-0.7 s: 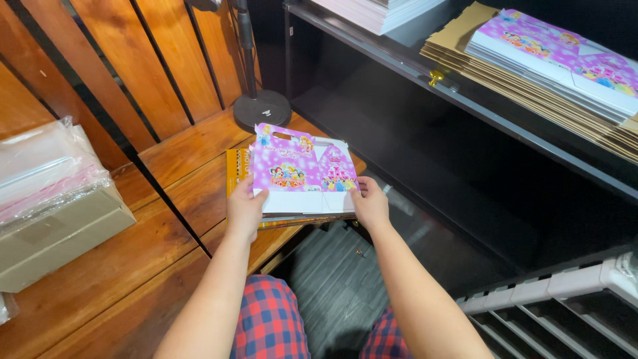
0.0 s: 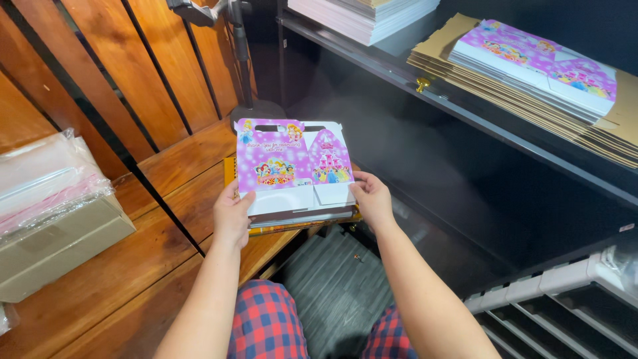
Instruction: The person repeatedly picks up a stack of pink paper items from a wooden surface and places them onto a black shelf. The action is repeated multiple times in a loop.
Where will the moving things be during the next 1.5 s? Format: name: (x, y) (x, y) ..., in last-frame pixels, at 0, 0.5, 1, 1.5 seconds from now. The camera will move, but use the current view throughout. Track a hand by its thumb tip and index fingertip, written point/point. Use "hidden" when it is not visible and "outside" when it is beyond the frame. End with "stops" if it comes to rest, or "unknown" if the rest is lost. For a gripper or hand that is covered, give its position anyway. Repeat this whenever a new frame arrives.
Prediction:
flat pink princess-print paper box: (294, 167) (298, 146) (451, 48) (581, 1)
left hand: (254, 191)/(241, 176) (245, 177)/(230, 156) (359, 100)/(332, 62) (484, 26)/outside
right hand: (351, 186)/(352, 172) (363, 172)/(366, 155) (532, 117)/(546, 89) outside

